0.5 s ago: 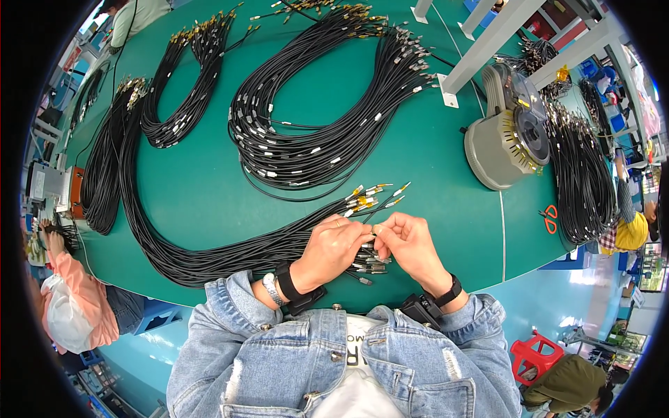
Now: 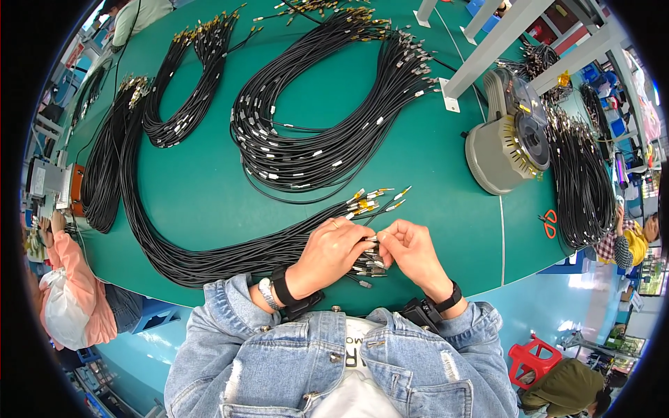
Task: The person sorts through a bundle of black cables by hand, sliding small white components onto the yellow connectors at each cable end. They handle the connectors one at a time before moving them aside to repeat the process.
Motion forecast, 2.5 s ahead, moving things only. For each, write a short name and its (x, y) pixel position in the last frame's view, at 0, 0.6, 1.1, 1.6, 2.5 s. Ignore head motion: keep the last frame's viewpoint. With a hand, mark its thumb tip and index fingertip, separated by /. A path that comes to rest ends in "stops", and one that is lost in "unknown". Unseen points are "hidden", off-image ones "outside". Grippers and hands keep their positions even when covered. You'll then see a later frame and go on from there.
black cable with yellow connector: (371, 238) (354, 214) (357, 205) stops
left hand: (368, 243)/(366, 234) (343, 225)/(342, 216) (344, 223)/(340, 218) (353, 229)/(347, 225) (354, 231)/(349, 225)
right hand: (378, 235)/(380, 243) (370, 216)/(368, 204) (367, 216)/(370, 209) (370, 216)/(368, 222) (367, 219)/(367, 226)

